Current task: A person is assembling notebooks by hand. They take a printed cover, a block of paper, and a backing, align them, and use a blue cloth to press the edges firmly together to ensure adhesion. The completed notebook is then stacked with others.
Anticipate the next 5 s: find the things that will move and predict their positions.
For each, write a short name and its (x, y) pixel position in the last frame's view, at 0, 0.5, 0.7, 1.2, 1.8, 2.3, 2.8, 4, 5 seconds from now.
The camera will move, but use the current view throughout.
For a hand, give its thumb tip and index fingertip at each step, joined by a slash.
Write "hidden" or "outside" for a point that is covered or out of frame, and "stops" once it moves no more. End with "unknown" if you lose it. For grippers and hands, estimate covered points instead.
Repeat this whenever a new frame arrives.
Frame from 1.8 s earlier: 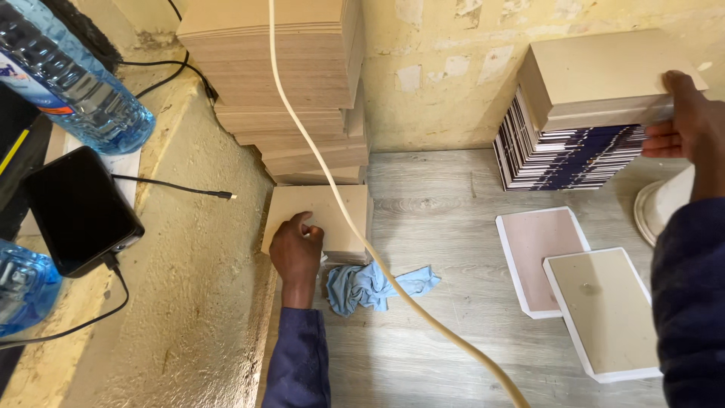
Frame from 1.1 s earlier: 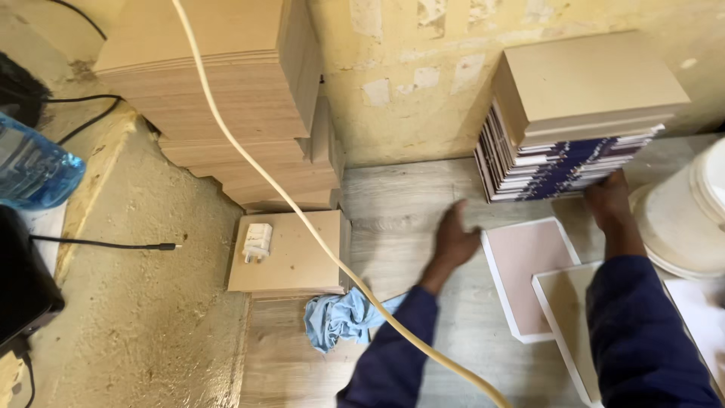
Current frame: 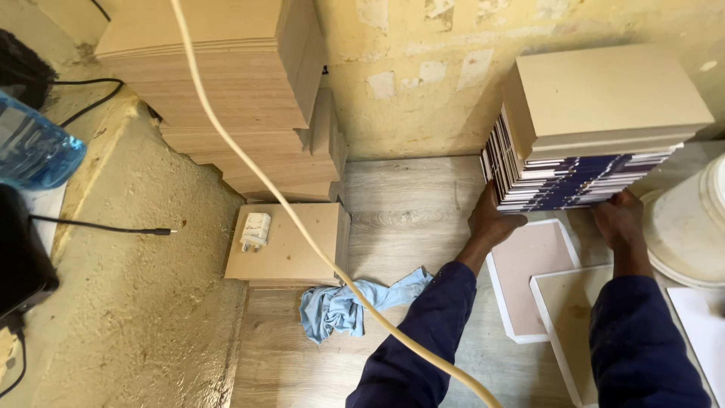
left hand: (530, 227)/(502, 184) (500, 210)/(505, 176) (499, 201)/(501, 166) (484, 129)/(490, 150) (500, 143)/(496, 150) (500, 154)/(495, 188) (502, 179)/(507, 200) (500, 198)/(507, 201) (561, 134)/(508, 134)
right hand: (585, 202)/(590, 195) (578, 207)/(603, 214) (584, 200)/(610, 209) (583, 203)/(605, 213) (584, 203)/(600, 210) (582, 201)/(602, 210) (590, 199)/(601, 205) (600, 216)/(591, 206) (697, 136)/(712, 147)

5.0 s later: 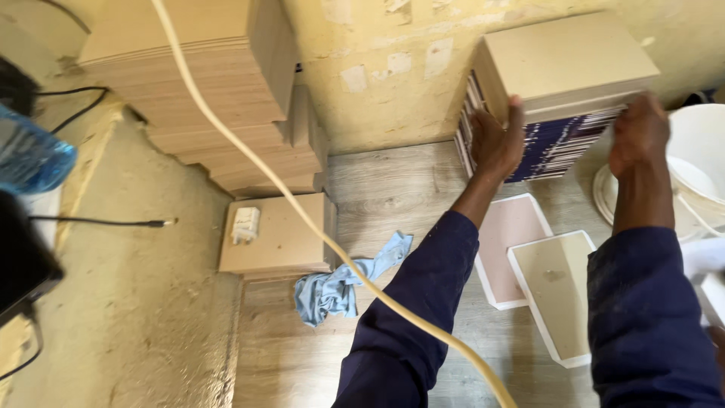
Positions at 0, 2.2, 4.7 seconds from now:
white charger plug: (245, 224) (250, 278) (269, 244)
bundle of tan boards: (564, 66) (538, 99) (538, 99)
left hand: (512, 101)/(473, 110) (273, 276)/(257, 278) (281, 252)/(262, 237)

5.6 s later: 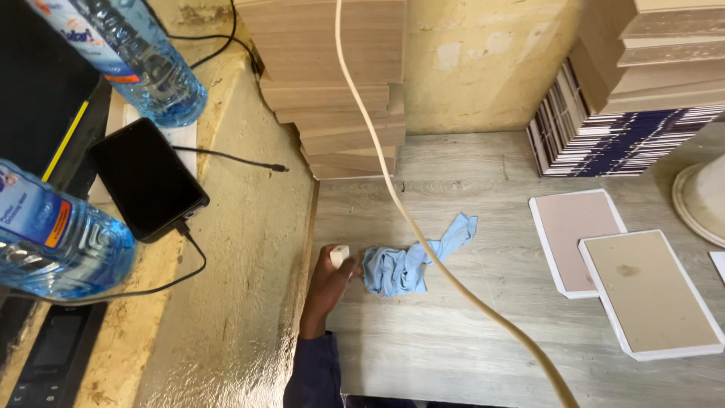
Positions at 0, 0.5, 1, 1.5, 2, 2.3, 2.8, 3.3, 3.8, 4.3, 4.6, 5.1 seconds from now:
pink board with printed cover: (574, 232) (574, 232) (574, 232) (574, 232) (573, 232) (543, 219) (529, 253) (533, 309) (462, 402) (430, 324) stops
stained beige board with white border: (650, 294) (650, 294) (650, 294) (650, 294) (650, 294) (579, 297) (624, 308) (633, 338) stops
blue cloth: (404, 265) (404, 265) (404, 265) (404, 265) (404, 265) (404, 265) (404, 265) (388, 254) (366, 222) stops
white charger plug: (339, 256) (425, 291) outside hidden hidden hidden hidden hidden hidden outside stops
left hand: (357, 263)/(350, 256) (440, 304)/(441, 274) (385, 317)/(403, 317) (427, 315)/(422, 296) (584, 308)/(583, 313) (516, 270)/(518, 267) (500, 294)/(495, 295) (374, 249)/(371, 244) outside/(418, 391) (395, 300)/(390, 285) (415, 314)/(418, 297) (422, 324)/(424, 292)

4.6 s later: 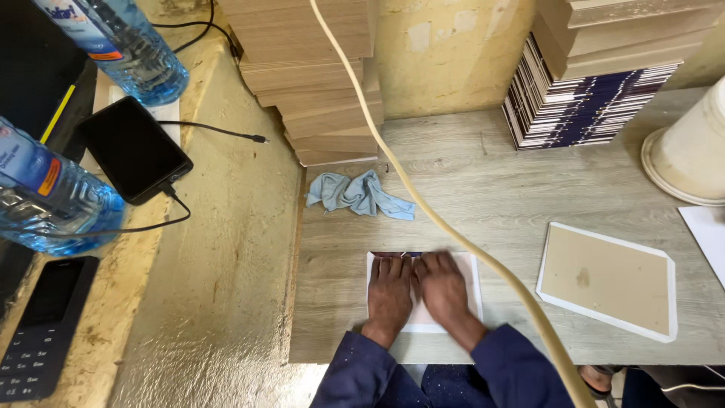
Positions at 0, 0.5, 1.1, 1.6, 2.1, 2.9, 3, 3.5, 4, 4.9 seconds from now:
pink board with printed cover: (424, 292) (423, 292) (427, 288) (419, 284) (426, 336) (422, 299) (420, 301) (413, 300) (413, 298) (408, 287)
blue cloth: (357, 194) (357, 194) (388, 220) (380, 222) (358, 209) (358, 209) (358, 209) (358, 209) (358, 209) (444, 232)
left hand: (408, 282)/(410, 265) (414, 289)/(415, 258) (411, 286)/(412, 259) (412, 288)/(411, 283) (446, 360)/(422, 383) (388, 275)/(382, 263) (391, 275)/(383, 260) (408, 291)/(405, 268) (409, 289)/(414, 266) (410, 292)/(408, 265)
right hand: (420, 281)/(420, 267) (436, 284)/(447, 278) (434, 267)/(450, 263) (408, 259)/(413, 262) (436, 287)/(447, 295) (446, 271)/(450, 263) (424, 281)/(435, 263) (416, 291)/(420, 273) (418, 256)/(427, 257) (457, 273)/(465, 278)

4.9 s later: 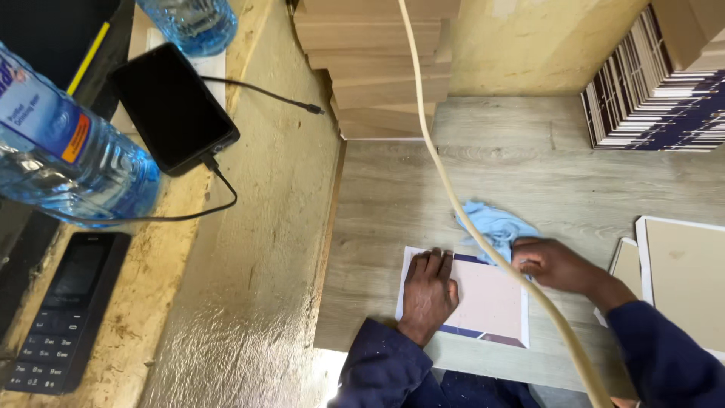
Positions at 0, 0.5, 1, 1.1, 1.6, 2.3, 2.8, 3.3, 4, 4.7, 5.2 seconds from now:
pink board with printed cover: (467, 297) (454, 302) (466, 350) (459, 368) (483, 367) (484, 355) (485, 343) (463, 355) (454, 313) (462, 321) (455, 319)
blue cloth: (496, 230) (408, 199) (421, 172) (421, 172) (421, 172) (421, 172) (421, 172) (421, 172) (421, 172) (443, 192) (448, 186)
left hand: (449, 290)/(450, 260) (463, 320)/(449, 334) unknown
right hand: (504, 276)/(511, 282) (430, 232)/(429, 211) (472, 315)/(492, 323) (468, 327)/(486, 334) (513, 312)/(515, 293) (530, 301)/(529, 293) (536, 296)/(534, 285) (508, 297)/(500, 296) (456, 275)/(462, 268) (460, 261)/(454, 270) (480, 264)/(485, 273)

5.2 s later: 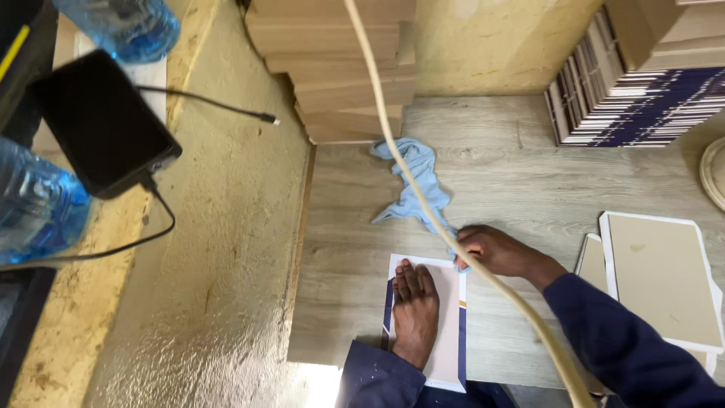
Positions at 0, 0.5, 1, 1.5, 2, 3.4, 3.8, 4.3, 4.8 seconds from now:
pink board with printed cover: (431, 323) (424, 317) (446, 352) (451, 353) (464, 363) (460, 348) (443, 366) (430, 332) (440, 339)
blue cloth: (417, 190) (401, 182) stops
left hand: (422, 292)/(418, 273) (455, 334)/(457, 314) (460, 387)/(465, 396) (437, 376)/(432, 354) (415, 331)/(416, 323) (416, 322)/(428, 317) (409, 313)/(416, 306) (403, 281)/(407, 266) (439, 303)/(429, 275)
right hand: (453, 267)/(458, 276) (375, 262)/(364, 235) (484, 302)/(472, 309) (494, 324)/(496, 338) (493, 304)/(490, 292) (516, 300)/(508, 293) (486, 327)/(480, 327) (438, 295)/(448, 280) (409, 221)/(395, 209)

